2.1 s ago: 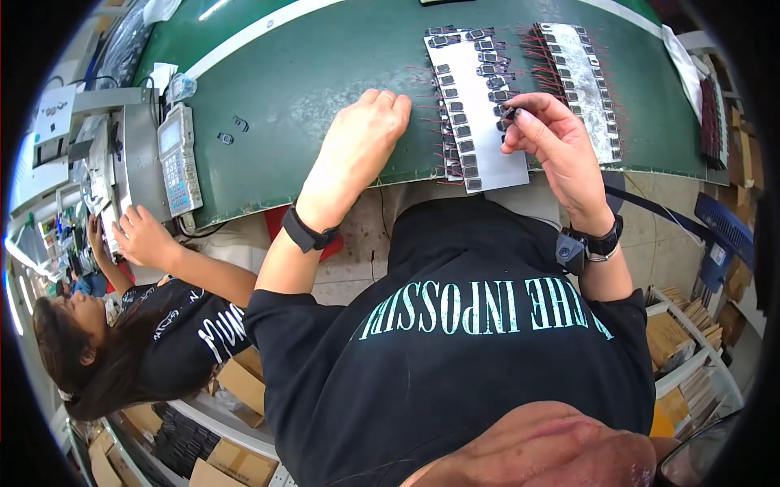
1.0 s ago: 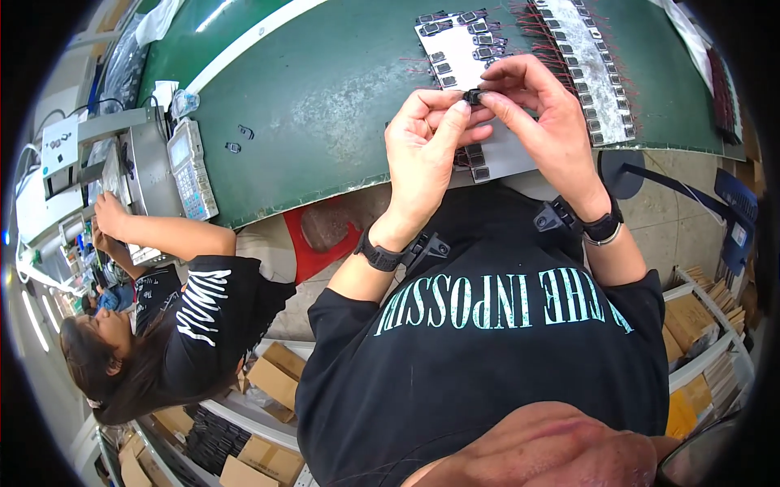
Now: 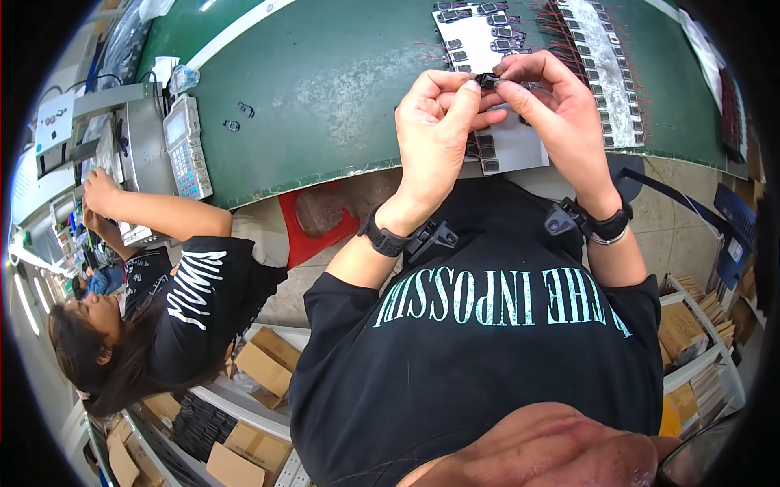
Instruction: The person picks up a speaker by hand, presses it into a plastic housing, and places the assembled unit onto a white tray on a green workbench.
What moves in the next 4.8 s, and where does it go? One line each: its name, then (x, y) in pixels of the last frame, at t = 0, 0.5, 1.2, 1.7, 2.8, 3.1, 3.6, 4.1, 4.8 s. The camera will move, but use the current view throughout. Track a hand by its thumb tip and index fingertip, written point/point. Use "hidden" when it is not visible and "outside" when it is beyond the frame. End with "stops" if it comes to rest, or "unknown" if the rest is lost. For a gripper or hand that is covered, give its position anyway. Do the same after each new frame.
small black wired speaker: (487, 80) (465, 67) (480, 74) (483, 77) (462, 85) (384, 27) (431, 19) (495, 67) (495, 67)
black plastic housing: (483, 80) (461, 67) (476, 73) (479, 77) (458, 85) (388, 22) (428, 19) (492, 67) (492, 67)
small black wired speaker: (455, 45) (455, 45) (455, 45) (455, 45) (455, 45) (451, 42) (485, 27) (629, 87) (592, 144)
left hand: (472, 83)/(474, 79) (453, 71)/(456, 69) (468, 70)/(473, 68) (466, 74)/(468, 71) (445, 94)/(437, 82) (381, 36)/(383, 29) (423, 19)/(422, 14) (433, 29)/(411, 16) (426, 129)/(404, 88)
right hand: (506, 88)/(504, 79) (481, 73)/(470, 59) (502, 82)/(492, 66) (499, 82)/(489, 66) (486, 83)/(478, 70) (462, 38)/(452, 27) (486, 32)/(472, 12) (630, 98)/(623, 81) (600, 155)/(595, 139)

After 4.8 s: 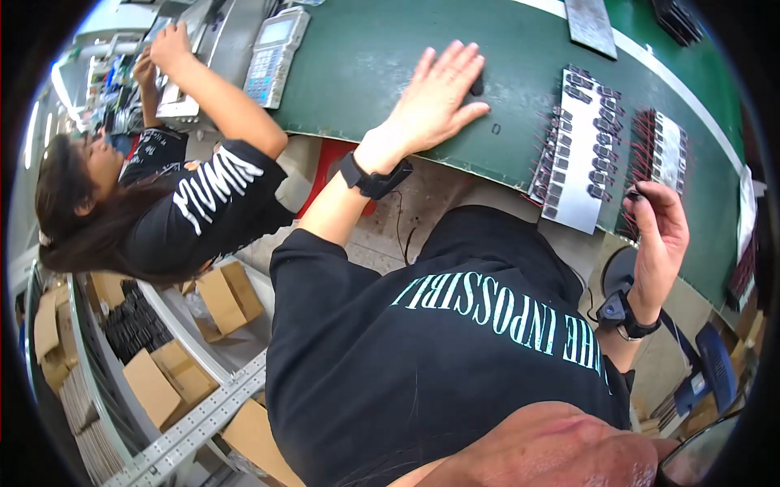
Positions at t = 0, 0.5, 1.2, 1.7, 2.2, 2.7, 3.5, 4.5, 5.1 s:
small black wired speaker: (634, 196) (643, 185) (588, 144) (588, 141) (582, 149) (580, 151) (541, 66) (559, 71) (557, 50)
black plastic housing: hidden hidden (602, 120) (596, 135) (589, 143) (583, 146) (539, 64) (555, 71) (550, 50)
small black wired speaker: (567, 116) (567, 116) (567, 116) (567, 116) (567, 116) (567, 116) (560, 100) (623, 114) (617, 113)
black plastic housing: (319, 28) (319, 28) (319, 28) (319, 28) (319, 28) (319, 28) (319, 28) (319, 28) (441, 46)
left hand: (485, 113)/(482, 67) (432, 61)/(425, 54) (563, 123)/(572, 108) (575, 151)/(583, 126) (573, 158)/(581, 137) (573, 160)/(577, 143) (531, 62)/(531, 57) (532, 66)/(525, 60) (438, 65)/(434, 55)
right hand: (643, 200)/(643, 184) (643, 191)/(643, 176) (604, 152)/(601, 135) (599, 152)/(600, 136) (595, 156)/(593, 144) (585, 156)/(585, 143) (565, 105)/(566, 87) (631, 121)/(629, 107) (628, 117)/(620, 100)

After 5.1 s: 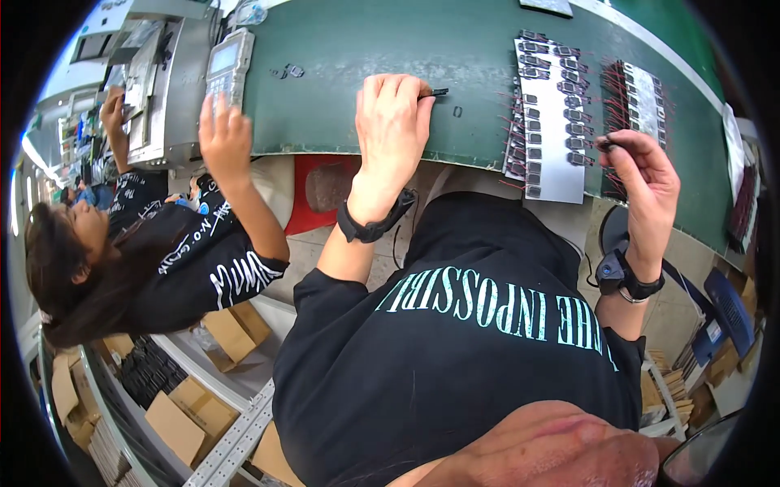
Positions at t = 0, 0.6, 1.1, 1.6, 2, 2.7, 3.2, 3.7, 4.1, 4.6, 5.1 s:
small black wired speaker: (606, 145) (575, 130) (558, 120) (566, 125) (530, 101) (541, 84) (574, 114) (571, 140) stops
black plastic housing: (436, 93) (552, 124) (547, 118) (557, 123) (521, 99) (536, 83) (569, 112) (568, 139) stops
small black wired speaker: (530, 99) (530, 99) (530, 99) (530, 99) (530, 99) (545, 103) (613, 154) (611, 179) (580, 169) (567, 143) (565, 149)
black plastic housing: (416, 116) (416, 116) (416, 116) (416, 116) (416, 116) (416, 116) (416, 116) (435, 120) (531, 131) (571, 145) (569, 155)
left hand: (428, 100)/(424, 91) (551, 136)/(556, 111) (549, 131)/(551, 106) (554, 133)/(554, 114) (515, 98)/(513, 91) (525, 79)/(521, 73) (549, 104)/(541, 92) (440, 137)/(427, 129) (531, 150)/(526, 141) (569, 159)/(579, 145) (568, 162)/(580, 152)
right hand: (616, 149)/(609, 133) (584, 138)/(575, 125) (574, 125)/(570, 112) (570, 128)/(566, 115) (567, 128)/(563, 105) (566, 111)/(562, 92) (634, 174)/(628, 156) (620, 197)/(615, 179) (602, 193)/(595, 177) (590, 165)/(590, 151) (591, 175)/(593, 163)

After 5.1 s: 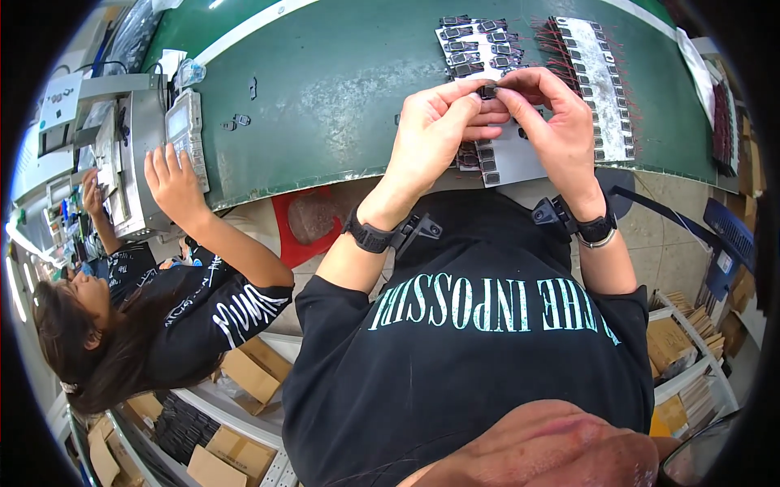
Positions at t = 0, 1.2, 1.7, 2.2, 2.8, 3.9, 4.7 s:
small black wired speaker: (487, 91) (468, 86) (486, 93) (490, 104) (501, 175) (465, 86) (465, 86)
black plastic housing: (484, 91) (471, 89) (486, 95) (490, 103) (499, 158) (455, 72) (455, 72)
small black wired speaker: (470, 112) (470, 112) (470, 112) (470, 112) (470, 112) (525, 154) (491, 125)
left hand: (474, 93)/(490, 81) (456, 88)/(471, 85) (474, 96)/(487, 94) (477, 100)/(491, 100) (491, 174)/(492, 167) (453, 107)/(445, 69) (311, 131)/(310, 124)
right hand: (506, 96)/(503, 84) (487, 87)/(478, 77) (501, 90)/(495, 70) (506, 109)/(494, 91) (510, 172)/(507, 159) (542, 158)/(539, 147) (506, 128)/(498, 110)

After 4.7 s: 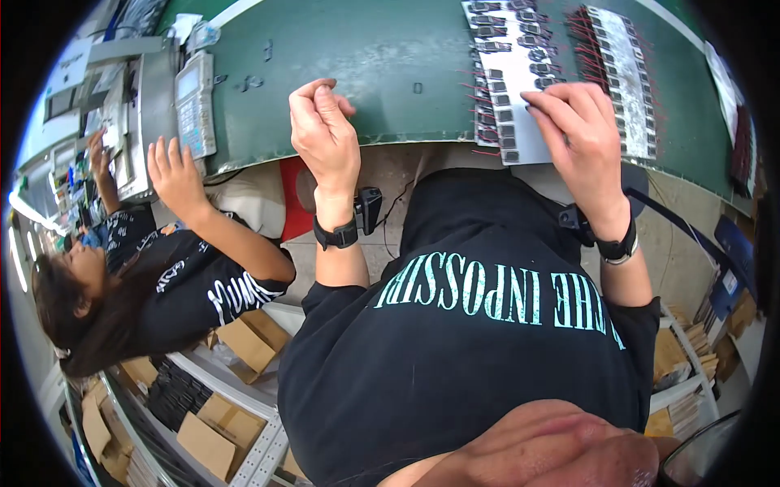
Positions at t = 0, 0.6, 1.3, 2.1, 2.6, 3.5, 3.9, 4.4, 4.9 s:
small black wired speaker: (531, 106) (498, 73) (612, 112) (532, 100) (534, 89) (530, 121) (471, 51) (481, 53) (490, 56)
black plastic housing: (221, 80) hidden hidden (512, 64) (539, 94) (538, 127) (465, 43) hidden hidden
small black wired speaker: (495, 74) hidden hidden hidden hidden hidden (487, 69) (477, 68) (554, 68)
black plastic housing: (241, 86) (241, 86) (241, 86) (241, 86) (241, 86) (241, 86) (241, 86) (241, 86) (297, 57)
black plastic housing: (267, 50) (267, 50) (348, 32) (312, 34) stops
left hand: (338, 91)/(338, 84) (262, 72)/(231, 71) (352, 41)/(343, 23) (492, 66)/(494, 47) (521, 98)/(529, 76) (520, 124)/(528, 117) (455, 45)/(453, 43) (460, 49)/(454, 46) (320, 52)/(305, 61)
right hand: (545, 111)/(540, 92) (500, 79)/(495, 66) (623, 121)/(615, 104) (545, 105)/(539, 87) (553, 100)/(546, 84) (539, 130)/(534, 105) (503, 82)/(492, 64) (490, 83)/(476, 61) (562, 61)/(549, 50)

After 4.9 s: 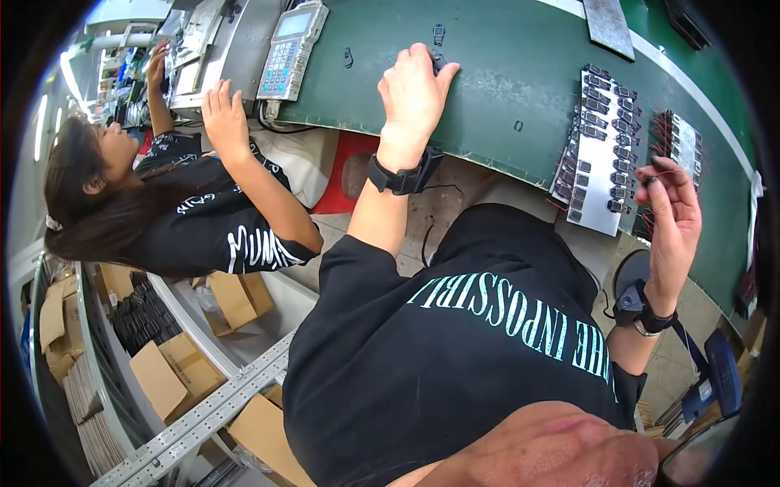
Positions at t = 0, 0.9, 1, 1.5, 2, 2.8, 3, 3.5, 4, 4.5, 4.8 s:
small black wired speaker: (647, 181) (640, 182) (642, 183) (616, 175) (603, 168) (605, 169) (604, 171) (601, 182) (587, 173) (589, 150) (597, 158)
black plastic housing: (438, 61) (478, 69) (490, 64) (596, 162) (590, 161) (592, 163) (591, 166) (588, 177) (575, 170) (577, 144) (586, 154)
small black wired speaker: (585, 167) (585, 167) (585, 167) hidden hidden hidden hidden hidden hidden (592, 174) (610, 182)
left hand: (447, 62)/(428, 64) (471, 75)/(467, 84) (482, 73)/(477, 80) (600, 171)/(608, 158) (591, 174)/(601, 151) (591, 174)/(602, 154) (593, 174)/(604, 155) (591, 178)/(600, 168) (573, 163)/(576, 156) (577, 138)/(574, 134) (585, 148)/(580, 143)
right hand: (657, 182)/(652, 168) (646, 193)/(643, 176) (648, 193)/(646, 174) (625, 185)/(626, 171) (616, 178)/(619, 166) (614, 176)/(615, 167) (613, 178)/(613, 167) (608, 187)/(613, 166) (606, 184)/(614, 160) (597, 186)/(600, 172) (611, 190)/(617, 171)

